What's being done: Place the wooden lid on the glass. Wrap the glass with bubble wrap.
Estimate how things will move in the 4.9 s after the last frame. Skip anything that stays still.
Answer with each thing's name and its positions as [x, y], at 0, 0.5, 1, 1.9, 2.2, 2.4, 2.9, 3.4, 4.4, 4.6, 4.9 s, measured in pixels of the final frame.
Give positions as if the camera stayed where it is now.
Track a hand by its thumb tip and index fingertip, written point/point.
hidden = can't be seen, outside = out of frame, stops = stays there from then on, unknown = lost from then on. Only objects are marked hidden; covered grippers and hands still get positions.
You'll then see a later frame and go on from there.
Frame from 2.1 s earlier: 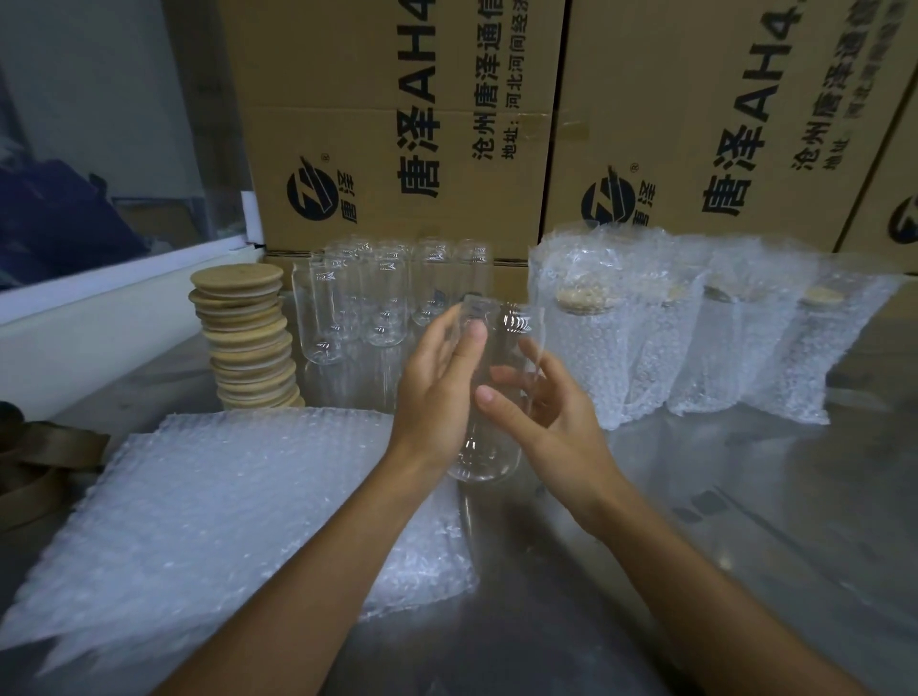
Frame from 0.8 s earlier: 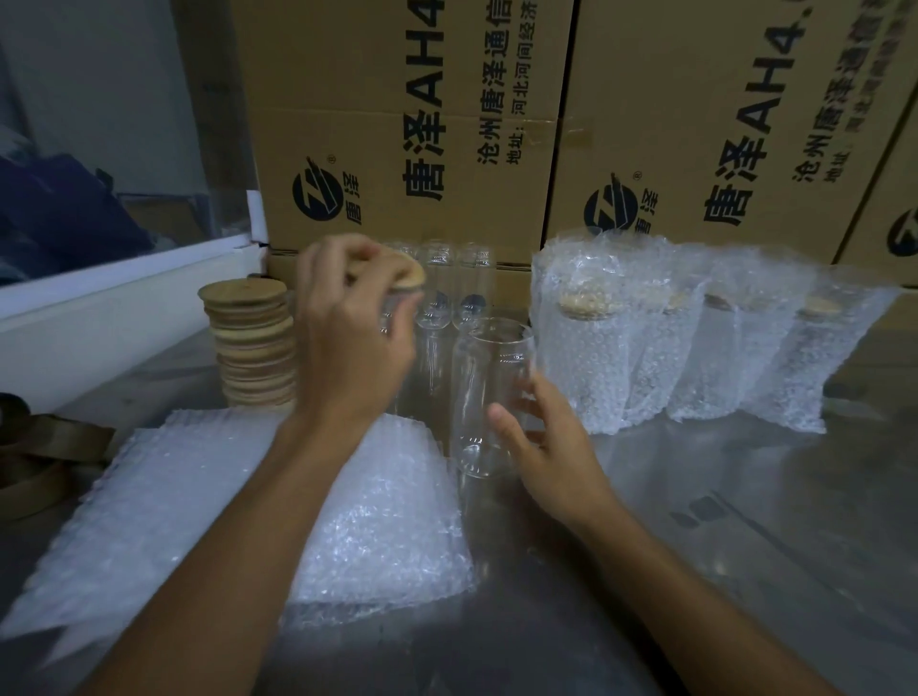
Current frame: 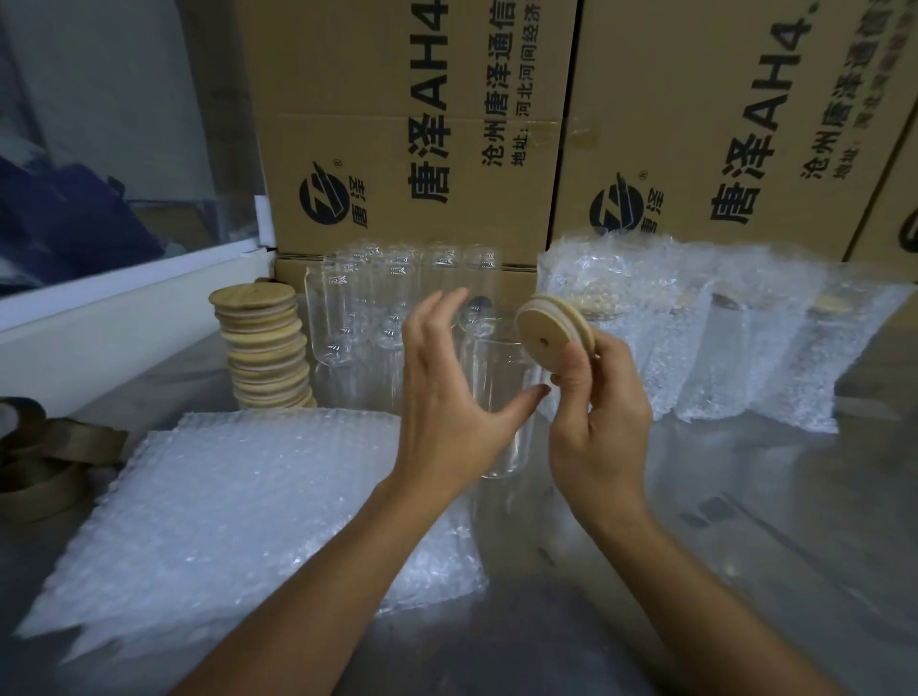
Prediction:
clear glass tumbler: [498, 399] [495, 377] [476, 367] [451, 385] [461, 380] [463, 376] [510, 384] [556, 399] [568, 397] stops
round wooden lid: [555, 333] [581, 344] [556, 350] [517, 384] [530, 383] [531, 377] [557, 350] [571, 341] [575, 329] stops
bubble wrap pouch: [273, 505] [273, 505] [273, 505] [273, 505] [273, 505] [273, 505] [273, 505] [306, 497] [435, 371] [432, 358] [434, 335]
left hand: [551, 386]/[473, 287] [525, 417]/[490, 322] [481, 414]/[494, 310] [445, 424]/[484, 325] [443, 418]/[491, 326] [441, 417]/[490, 321] [541, 452]/[525, 326] [400, 439]/[357, 435] [411, 330]/[419, 344] [416, 322]/[420, 340] [447, 340]/[455, 332]
right hand: [575, 341]/[559, 336] [581, 351]/[587, 349] [557, 365]/[561, 358] [495, 416]/[517, 346] [524, 372]/[519, 366] [522, 369]/[510, 365] [495, 391]/[511, 351] [519, 371]/[603, 314] [548, 351]/[620, 319] [546, 360]/[551, 355] [472, 407]/[483, 360]

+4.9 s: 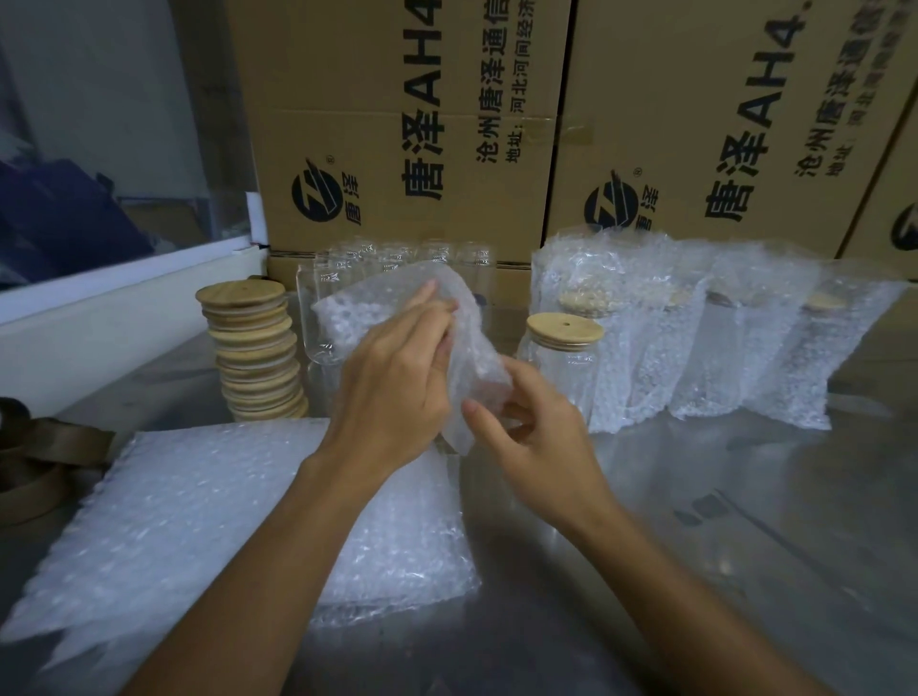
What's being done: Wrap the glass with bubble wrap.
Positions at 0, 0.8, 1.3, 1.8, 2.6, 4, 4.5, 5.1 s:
clear glass tumbler: [556, 395] [556, 395] [556, 395] [549, 388] [552, 349] [489, 389] [497, 390] [489, 391]
round wooden lid: [564, 329] [564, 329] [564, 329] [557, 320] [633, 342] [525, 407] [515, 394] [487, 351]
bubble wrap pouch: [423, 333] [482, 376] [475, 391] [452, 377] [432, 340] [416, 360] [468, 372] [491, 385]
left hand: [439, 338]/[448, 330] [502, 440]/[490, 413] [450, 378]/[459, 384] [420, 365]/[422, 360] [452, 380]/[448, 343] [452, 425]/[473, 332] [473, 429]/[519, 334] [431, 321]/[419, 299]
right hand: [465, 405]/[476, 358] [499, 408]/[482, 410] [538, 357]/[559, 394] [512, 409]/[579, 363] [541, 352]/[516, 357] [464, 448]/[501, 368] [475, 419]/[510, 347] [522, 368]/[547, 306]

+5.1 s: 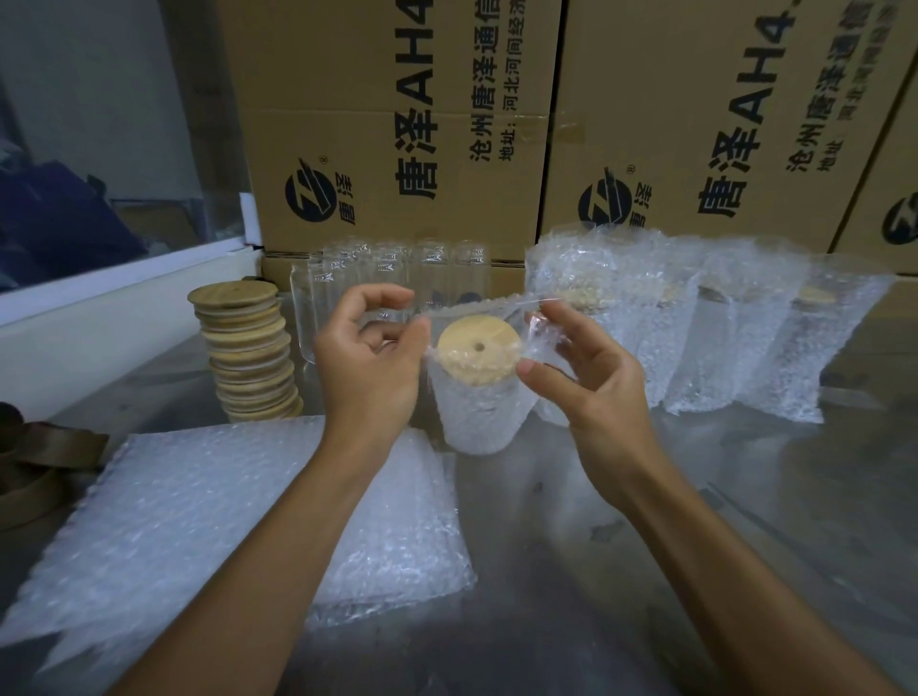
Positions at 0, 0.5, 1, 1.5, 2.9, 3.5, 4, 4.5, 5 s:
clear glass tumbler: [480, 387] [479, 386] [474, 402] [491, 415] [493, 412] [479, 415] [482, 411] [537, 383] [744, 368]
round wooden lid: [479, 349] [476, 336] [456, 325] [489, 339] [502, 334] [480, 337] [474, 343] [552, 310] [790, 302]
bubble wrap pouch: [483, 382] [482, 378] [472, 391] [491, 404] [493, 395] [479, 403] [482, 399] [536, 372] [753, 350]
left hand: [424, 319]/[411, 298] [516, 410]/[462, 320] [487, 367]/[446, 314] [497, 355]/[489, 316] [503, 352]/[488, 342] [459, 321]/[467, 325] [511, 340]/[487, 330] [443, 306]/[448, 313] [444, 338]/[445, 338]
right hand: [515, 365]/[539, 303] [527, 348]/[561, 298] [466, 494]/[485, 377] [516, 364]/[513, 324] [507, 357]/[513, 323] [492, 374]/[502, 337] [445, 425]/[519, 300] [503, 444]/[529, 379] [672, 383]/[684, 366]

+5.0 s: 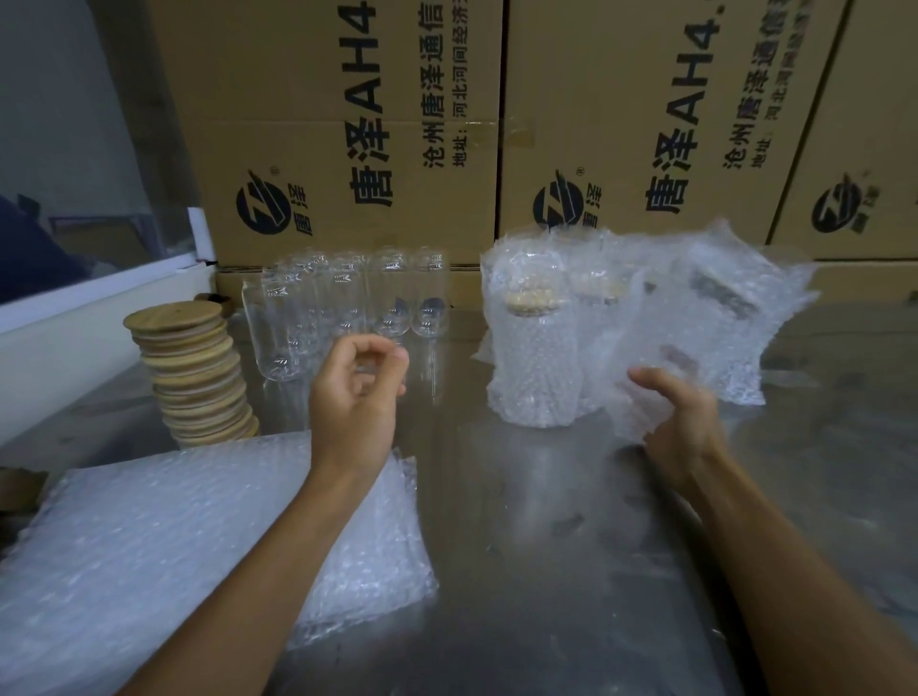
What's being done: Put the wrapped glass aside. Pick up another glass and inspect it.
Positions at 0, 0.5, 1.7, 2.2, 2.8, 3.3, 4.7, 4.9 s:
clear glass tumbler: [686, 359] [694, 366] [705, 367] stops
round wooden lid: [723, 294] [710, 308] [722, 304] stops
clear glass tumbler: [340, 301] [340, 301] [340, 301] [340, 301] [351, 308] [355, 308] [425, 384] [427, 392]
left hand: [396, 348]/[396, 349] [398, 361]/[398, 360] [398, 375]/[404, 378] [377, 327]/[365, 300] [351, 303]/[342, 289] [360, 297]/[348, 304] [447, 422]/[422, 334] [428, 418]/[425, 339]
right hand: [621, 377]/[634, 360] [646, 379]/[732, 372] [626, 373]/[633, 374] [429, 442]/[441, 443] [419, 386]/[429, 390] [419, 386]/[429, 389] [426, 411]/[454, 361] [416, 422]/[450, 363]

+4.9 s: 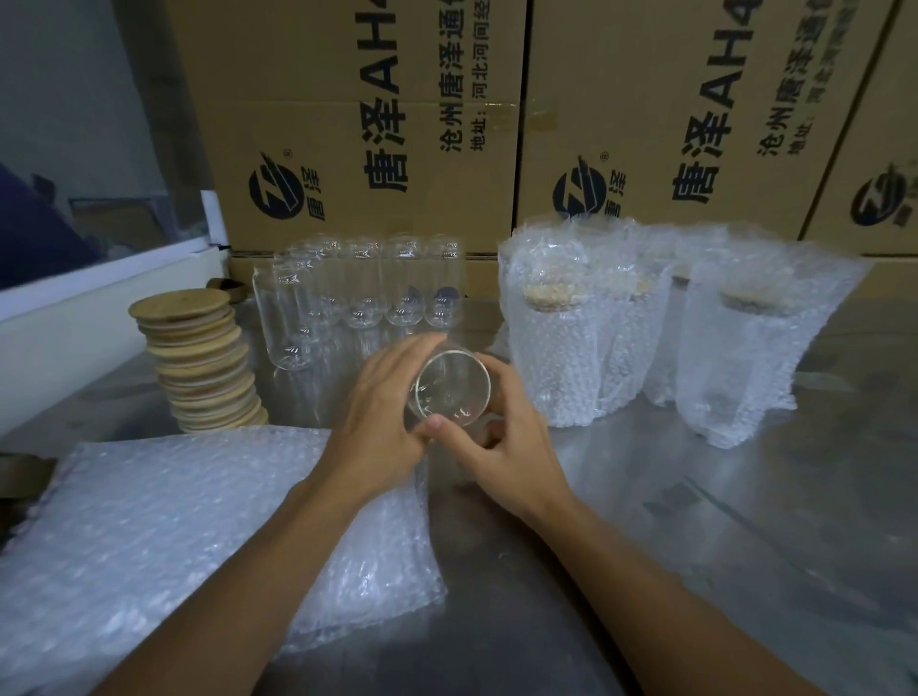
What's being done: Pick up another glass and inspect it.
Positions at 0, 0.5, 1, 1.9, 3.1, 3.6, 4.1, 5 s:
clear glass tumbler: [442, 395] [450, 410] [443, 399] [446, 407] [440, 385] [416, 380] [436, 377] [447, 364]
left hand: [440, 415]/[440, 333] [448, 442]/[457, 350] [461, 432]/[452, 336] [448, 443]/[447, 353] [467, 408]/[419, 318] [383, 339]/[372, 326] [432, 370]/[361, 322] [445, 384]/[389, 319]
right hand: [429, 420]/[466, 359] [495, 373]/[482, 399] [452, 398]/[465, 366] [457, 389]/[469, 390] [473, 375]/[459, 339] [449, 397]/[455, 358] [524, 355]/[460, 373] [503, 348]/[484, 358]

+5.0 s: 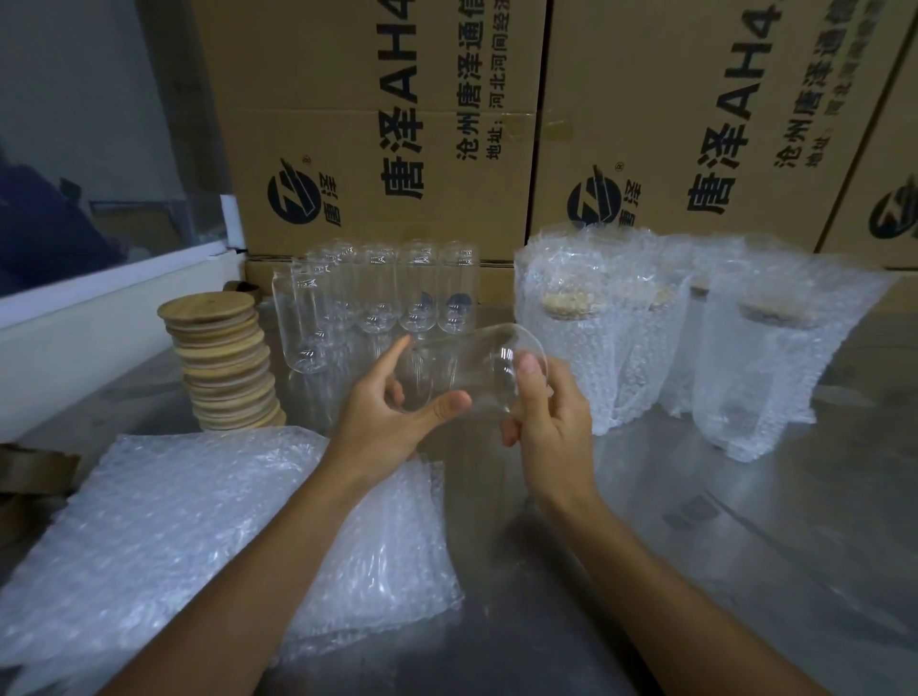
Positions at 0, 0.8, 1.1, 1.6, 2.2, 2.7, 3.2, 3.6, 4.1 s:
clear glass tumbler: [470, 370] [469, 380] [467, 380] [440, 386] [473, 382] [484, 404] stops
left hand: [466, 390]/[407, 324] [465, 403]/[408, 324] [476, 405]/[414, 318] [465, 395]/[378, 310] [484, 401]/[436, 337] [485, 383]/[472, 363] [481, 374]/[470, 335] [457, 355]/[471, 343] [443, 339]/[476, 326]
right hand: [524, 355]/[503, 365] [548, 357]/[510, 369] [554, 365]/[508, 366] [449, 412]/[474, 370] [501, 361]/[507, 296] [541, 345]/[480, 336] [522, 321]/[496, 314] [525, 331]/[483, 338] [550, 321]/[470, 332]

